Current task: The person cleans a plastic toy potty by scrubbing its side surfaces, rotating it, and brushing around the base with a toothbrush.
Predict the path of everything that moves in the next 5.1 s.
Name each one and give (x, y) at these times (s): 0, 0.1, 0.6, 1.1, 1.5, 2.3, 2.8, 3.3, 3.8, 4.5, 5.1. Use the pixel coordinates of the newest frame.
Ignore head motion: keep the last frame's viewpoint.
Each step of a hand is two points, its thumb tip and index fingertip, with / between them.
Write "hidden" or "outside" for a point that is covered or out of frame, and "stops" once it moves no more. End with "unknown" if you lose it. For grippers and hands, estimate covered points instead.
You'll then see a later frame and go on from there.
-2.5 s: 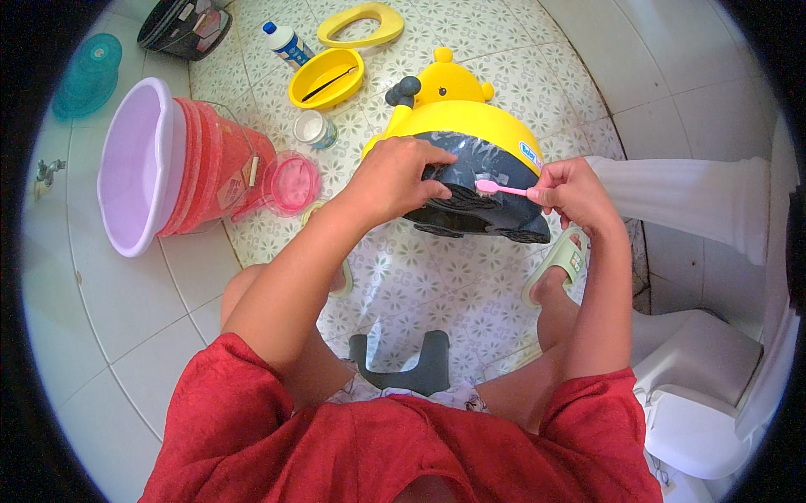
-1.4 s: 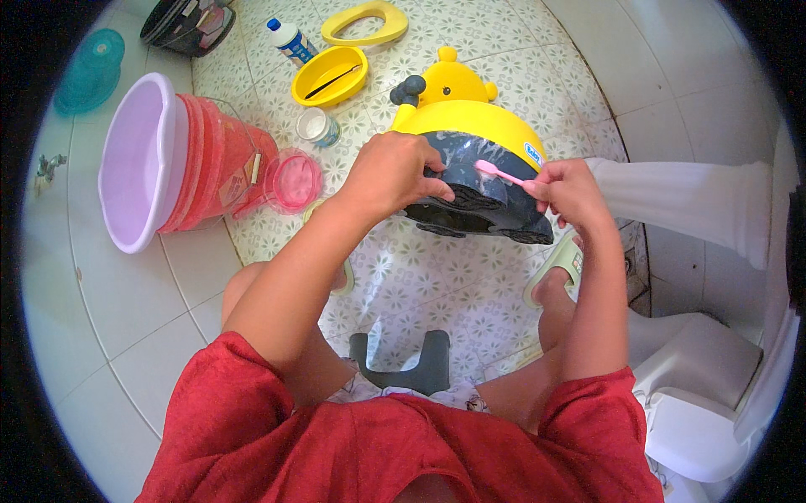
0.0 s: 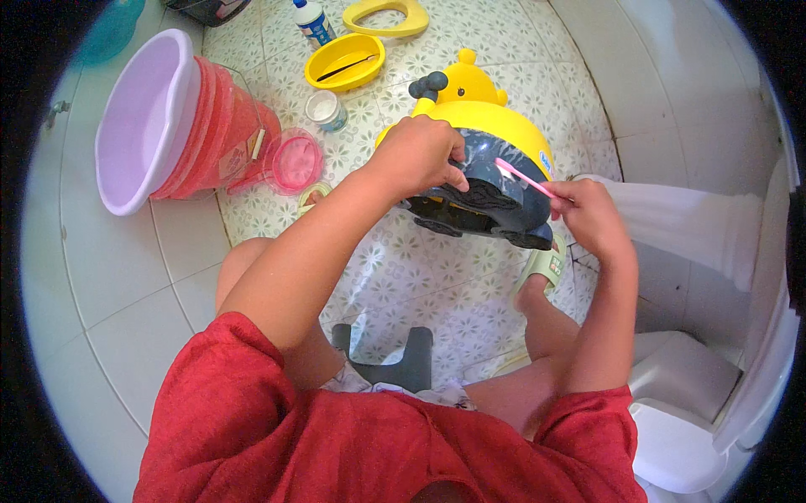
pink toothbrush: (526, 180) (505, 165) (496, 163) (528, 174) (528, 171) (521, 169) (524, 171) (516, 168) (507, 171) (518, 174) (493, 169)
left hand: (457, 184)/(452, 158) (458, 180)/(447, 155) (456, 183)/(446, 161) (459, 176)/(451, 156) (458, 169)/(456, 148) (456, 169)/(454, 149) (459, 170)/(467, 145) (459, 169)/(470, 143) (459, 171)/(467, 144) (464, 165)/(470, 138) (460, 170)/(463, 147)
right hand: (554, 199)/(537, 186) (536, 186)/(520, 172) (534, 183)/(516, 168) (557, 195)/(540, 181) (543, 195)/(535, 182) (541, 202)/(524, 166) (552, 205)/(530, 173) (538, 199)/(519, 165) (525, 206)/(510, 169) (528, 221)/(520, 177) (513, 210)/(499, 173)

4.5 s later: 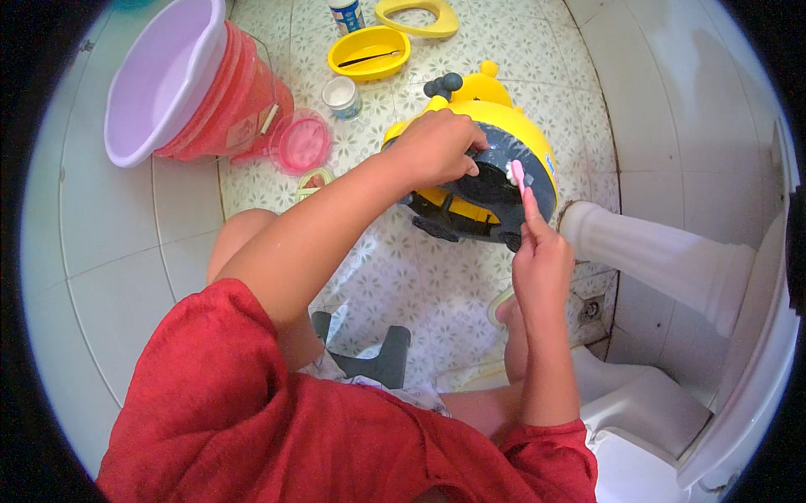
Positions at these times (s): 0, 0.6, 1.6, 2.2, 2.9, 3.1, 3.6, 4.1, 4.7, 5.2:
yellow and gray toy potty: (474, 156) (476, 155) (473, 155) (470, 155) (456, 158) (461, 159) (457, 158) (462, 157) (467, 157) (468, 153)
pink toothbrush: (521, 186) (498, 177) (519, 180) (514, 181) (511, 182) (518, 175) (505, 192) (515, 180) (509, 189) (481, 195)
left hand: (470, 170)/(480, 145) (465, 174)/(471, 153) (460, 183)/(464, 156) (460, 190)/(465, 160) (479, 204)/(482, 173) (481, 205)/(486, 174) (472, 204)/(480, 173) (468, 204)/(476, 174) (454, 195)/(463, 168) (458, 200)/(465, 174)
right hand: (524, 234)/(523, 190) (512, 221)/(504, 182) (537, 209)/(525, 179) (535, 209)/(522, 182) (526, 179)/(539, 177) (530, 173)/(546, 173) (520, 189)/(531, 187) (533, 188)/(524, 180) (534, 222)/(514, 194) (518, 225)/(495, 195)

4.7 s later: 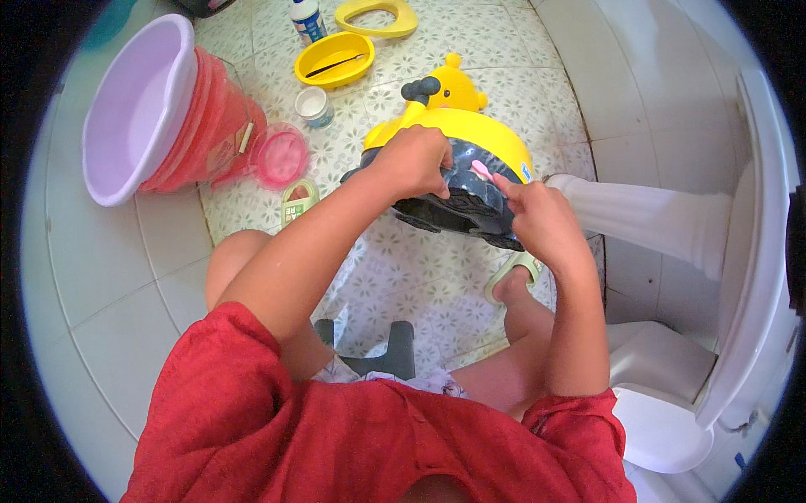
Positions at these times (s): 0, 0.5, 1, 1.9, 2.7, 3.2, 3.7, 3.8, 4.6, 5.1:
yellow and gray toy potty: (447, 153) (447, 150) (458, 152) (467, 158) (464, 153) stops
pink toothbrush: (491, 180) (466, 189) (493, 179) (491, 196) (490, 181) (491, 191) (488, 191) (488, 175) (488, 172) (481, 165)
left hand: (440, 191)/(444, 164) (444, 195)/(447, 170) (441, 191)/(443, 164) (462, 190)/(469, 163) (458, 188)/(467, 160) (455, 183)/(469, 159) (445, 170)/(452, 148) (440, 164)/(451, 141) (442, 171)/(450, 146) (438, 166)/(444, 143)
right hand: (517, 207)/(496, 184) (503, 212)/(479, 187) (514, 207)/(498, 181) (499, 233)/(496, 209) (505, 219)/(496, 189) (516, 223)/(505, 203) (510, 224)/(493, 193) (504, 214)/(490, 182) (503, 188)/(488, 173) (500, 189)/(478, 165)

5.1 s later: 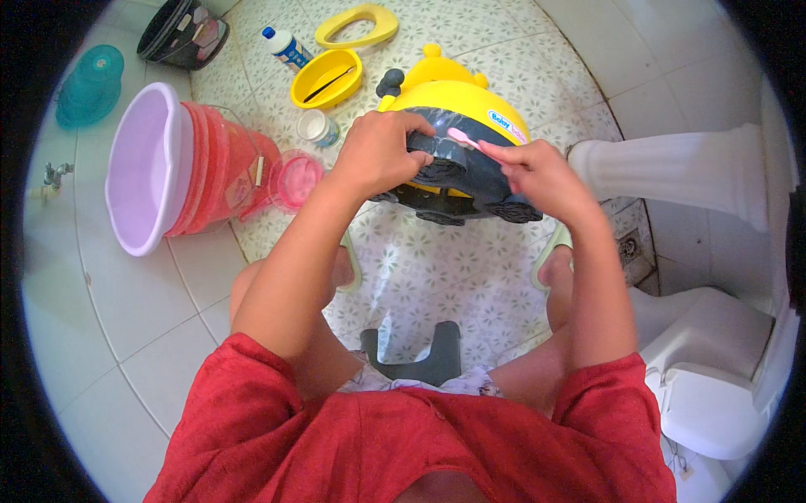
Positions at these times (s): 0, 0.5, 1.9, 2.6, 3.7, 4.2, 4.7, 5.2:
pink toothbrush: (474, 145) (452, 134) (453, 138) (455, 148) (452, 141) (436, 145) (450, 153) (457, 147)
left hand: (426, 155)/(429, 131) (415, 149)/(421, 125) (414, 148)/(417, 124) (427, 159)/(426, 131) (403, 143)/(409, 120) (404, 139)/(409, 117) stops
right hand: (501, 165)/(471, 144) (491, 161)/(460, 135) (483, 167)/(454, 138) (485, 178)/(471, 160) (465, 178)/(455, 140) (449, 185)/(448, 141) (455, 191)/(457, 151) (455, 186)/(461, 146)

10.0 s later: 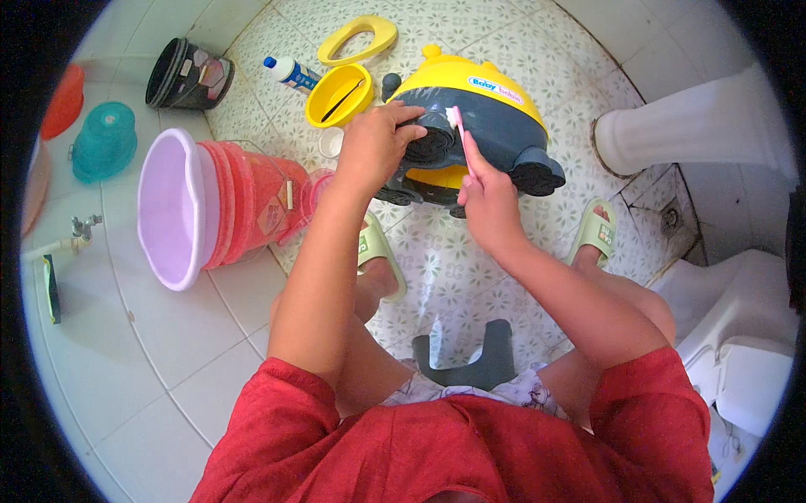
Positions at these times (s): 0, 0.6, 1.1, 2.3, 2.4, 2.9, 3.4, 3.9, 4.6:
pink toothbrush: (462, 131) (459, 149) (439, 142) (458, 128) (467, 131) (467, 122) (453, 123) (471, 108) (471, 107)
left hand: (419, 129)/(417, 109) (416, 129)/(414, 107) (419, 126)/(418, 106) (431, 133)/(428, 112) (432, 134)/(428, 114) (431, 138)/(427, 118) (424, 139)/(425, 118) (437, 144)/(434, 124) (436, 143)/(434, 124)
right hand: (463, 183)/(468, 130) (462, 195)/(466, 144) (454, 203)/(453, 146) (465, 187)/(468, 127) (469, 190)/(470, 130) (477, 161)/(469, 128) (497, 163)/(465, 122) (498, 157)/(475, 115) (501, 164)/(478, 114)

